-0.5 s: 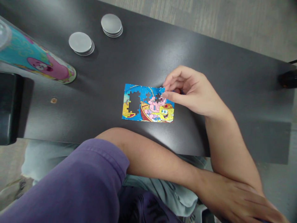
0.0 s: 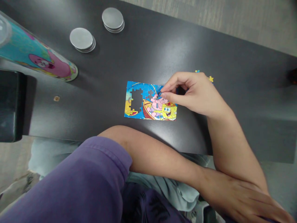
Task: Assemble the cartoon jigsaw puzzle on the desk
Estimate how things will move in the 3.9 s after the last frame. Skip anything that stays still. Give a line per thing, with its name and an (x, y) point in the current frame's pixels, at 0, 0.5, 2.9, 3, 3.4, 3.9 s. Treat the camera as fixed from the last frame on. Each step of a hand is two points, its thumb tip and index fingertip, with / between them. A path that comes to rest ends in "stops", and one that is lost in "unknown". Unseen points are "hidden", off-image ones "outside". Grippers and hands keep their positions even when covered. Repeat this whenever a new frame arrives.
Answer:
blue jigsaw piece: hidden hidden (182, 79) (181, 78) (183, 80) (148, 89)
left hand: (217, 181)/(221, 165) (265, 219)/outside unknown
right hand: (158, 97)/(163, 95) (159, 96)/(161, 95) (177, 85)/(183, 79) (178, 85)/(182, 79) (183, 85)/(185, 79) (149, 92)/(152, 91)

